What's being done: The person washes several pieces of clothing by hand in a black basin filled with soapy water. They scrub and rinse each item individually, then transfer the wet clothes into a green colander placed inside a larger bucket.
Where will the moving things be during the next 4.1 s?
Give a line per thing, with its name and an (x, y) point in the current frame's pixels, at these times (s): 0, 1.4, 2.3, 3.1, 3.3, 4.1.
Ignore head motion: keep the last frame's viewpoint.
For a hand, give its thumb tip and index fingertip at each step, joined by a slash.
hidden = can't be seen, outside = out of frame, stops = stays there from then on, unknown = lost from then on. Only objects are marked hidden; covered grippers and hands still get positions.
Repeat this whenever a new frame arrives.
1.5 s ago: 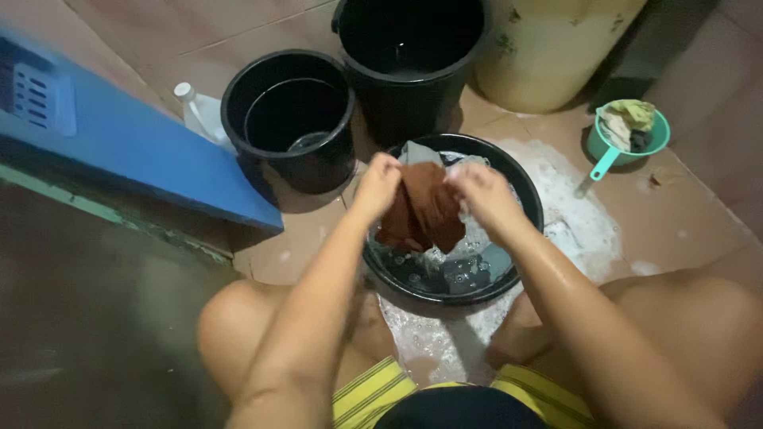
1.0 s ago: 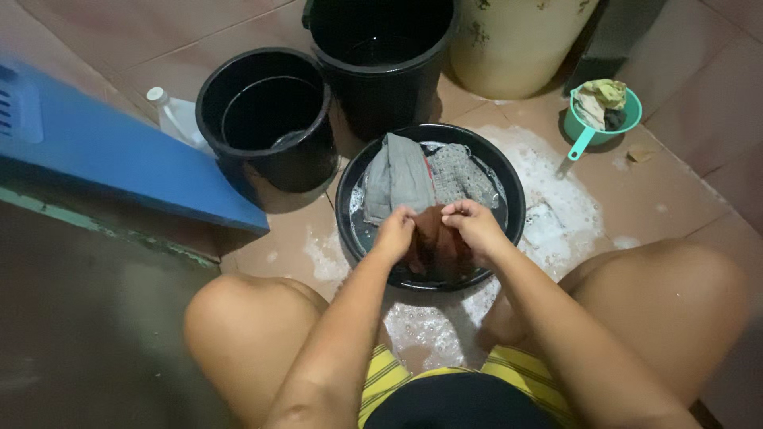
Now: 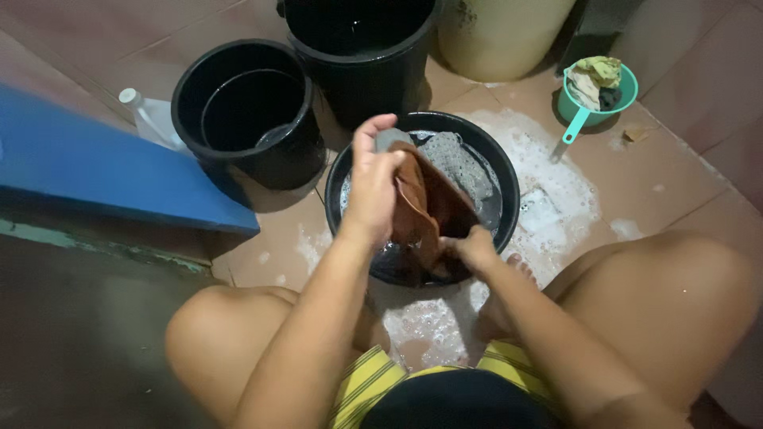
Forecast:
brown cloth: (427, 214) (436, 253) (440, 250) (437, 203) (435, 228) (432, 251)
left hand: (400, 162)/(392, 125) (420, 276)/(418, 269) (376, 244)/(375, 238) (386, 177)/(376, 154) (392, 221)/(385, 193) (417, 275)/(415, 277)
right hand: (446, 241)/(458, 239) (443, 283)/(449, 263) (502, 248)/(504, 221) (510, 161)/(505, 148) (488, 205)/(480, 199) (461, 274)/(456, 244)

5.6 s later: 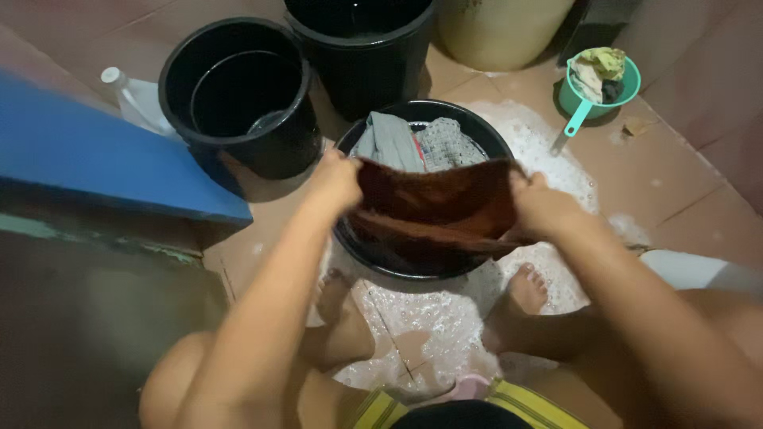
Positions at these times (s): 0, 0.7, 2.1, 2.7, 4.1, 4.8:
brown cloth: (435, 209) (428, 249) (439, 247) (441, 238) (455, 193) (449, 186)
left hand: (354, 184)/(362, 165) (408, 271)/(405, 244) (375, 262)/(373, 241) (402, 250)/(406, 239) (432, 184)/(420, 162) (430, 157)/(424, 160)
right hand: (509, 247)/(515, 174) (462, 265)/(461, 229) (489, 280)/(498, 216) (445, 248)/(471, 179) (490, 177)/(464, 172) (468, 158)/(450, 159)

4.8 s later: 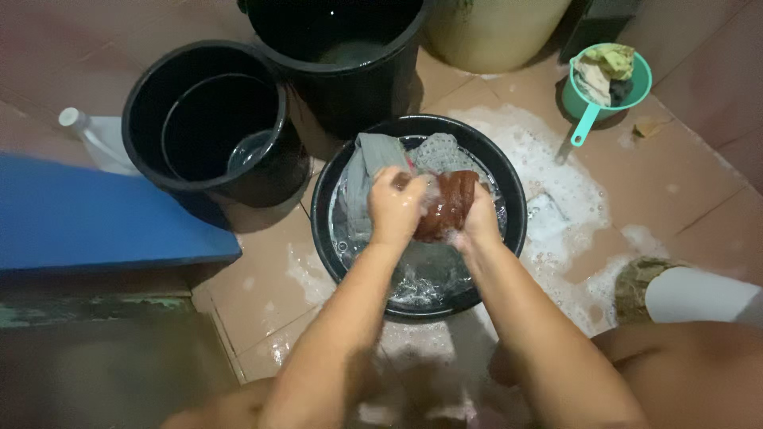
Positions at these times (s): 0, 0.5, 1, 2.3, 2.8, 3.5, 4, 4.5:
brown cloth: (445, 204) (449, 216) (412, 185) (258, 149) hidden hidden hidden hidden
gray woven rag: (444, 155) (444, 155) (444, 155) (444, 155) (444, 155) (451, 198) (431, 233) (434, 224)
left hand: (421, 178)/(415, 180) (449, 219)/(445, 206) (410, 185)/(392, 160) (355, 192)/(347, 179) (418, 278)/(419, 257) (417, 286)/(419, 266) (418, 258)/(416, 232) (418, 175)/(420, 153)
right hand: (465, 173)/(444, 175) (415, 177)/(407, 187) (415, 153)/(402, 162) (431, 237)/(431, 238) (467, 254)/(478, 207) (444, 285)/(448, 276) (438, 212)/(433, 220) (459, 216)/(459, 173)

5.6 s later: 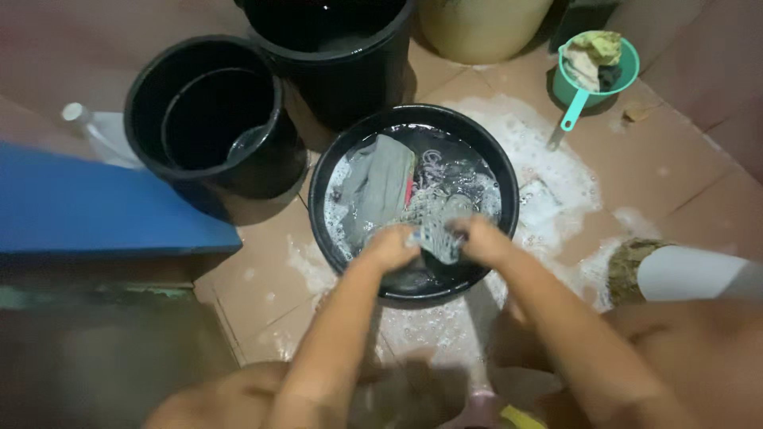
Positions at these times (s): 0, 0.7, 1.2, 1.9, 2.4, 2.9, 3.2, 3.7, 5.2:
gray woven rag: (436, 224) (423, 214) (422, 204) (424, 227) (411, 224) (417, 217) (415, 202) (444, 172) (436, 234)
left hand: (416, 252)/(420, 236) (400, 248)/(408, 220) (399, 240)/(407, 217) (406, 273)/(402, 266) (401, 284)/(395, 268) (348, 239)/(352, 222) (326, 179)/(322, 172) (359, 114)/(350, 87) (412, 279)/(416, 254)
right hand: (462, 245)/(445, 227) (459, 237)/(432, 215) (458, 256)/(433, 223) (450, 284)/(438, 282) (454, 218)/(452, 218) (471, 170)/(461, 169) (495, 128)/(481, 138) (562, 39)/(542, 48) (454, 273)/(445, 254)

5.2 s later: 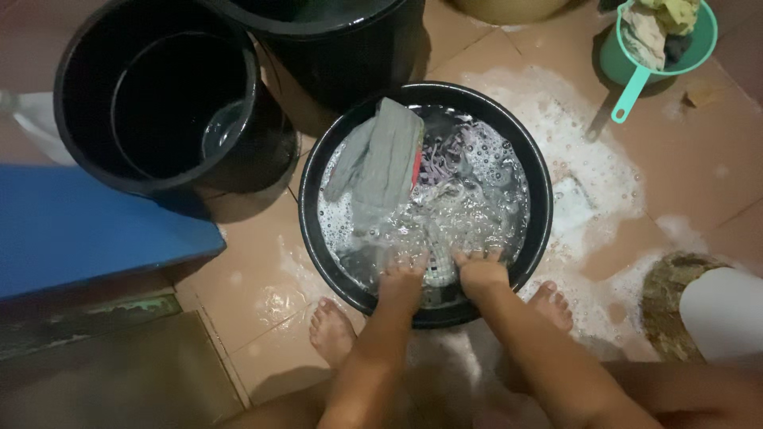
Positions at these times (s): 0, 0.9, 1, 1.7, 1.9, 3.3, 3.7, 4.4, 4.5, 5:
gray woven rag: (447, 232) (442, 228) (437, 225) (420, 222) (430, 210) (478, 152) (451, 176) (441, 150) (434, 142) (440, 152)
left hand: (419, 279)/(424, 252) (416, 271)/(425, 236) (413, 279)/(425, 242) (381, 200)/(382, 179) (440, 187)/(432, 169) (374, 152)/(371, 130) (403, 177)/(402, 140) (360, 210)/(392, 199) (351, 176)/(386, 172) (417, 194)/(423, 152)
right hand: (466, 275)/(456, 253) (470, 271)/(453, 245) (468, 276)/(455, 247) (455, 229)/(470, 186) (414, 237)/(465, 137) (626, 158)/(590, 151) (520, 185)/(474, 160) (529, 101)/(491, 83) (506, 110)/(471, 102) (453, 109)/(433, 122)

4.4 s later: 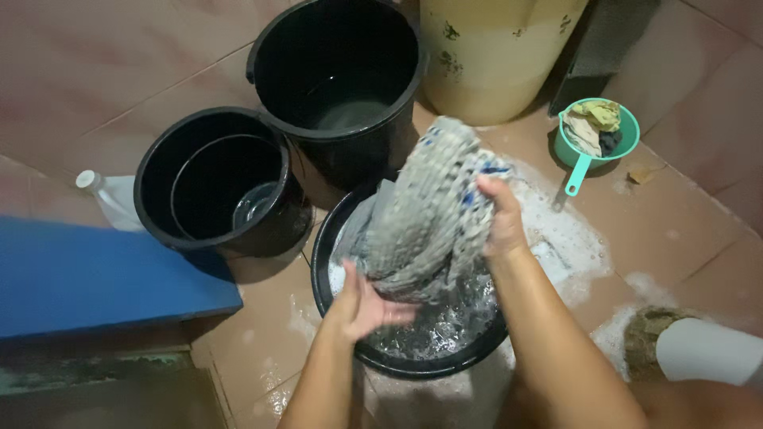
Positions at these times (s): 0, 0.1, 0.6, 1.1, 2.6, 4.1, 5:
gray woven rag: (429, 214) (424, 209) (429, 217) (419, 230) (205, 162) (249, 213) (249, 213)
gray cloth with red trim: (367, 220) (367, 220) (367, 220) (367, 220) (367, 220) (367, 220) (321, 289)
left hand: (365, 261)/(391, 254) (357, 234)/(386, 233) (409, 246)/(411, 215) (456, 281)/(468, 276) (128, 159)/(129, 143) (381, 287)/(389, 262) (420, 329)/(425, 319)
right hand: (484, 180)/(459, 168) (469, 186)/(446, 180) (438, 184)/(423, 193) (393, 208)/(399, 205) (321, 187)/(327, 201) (455, 311)/(451, 316) (442, 329)/(431, 308)

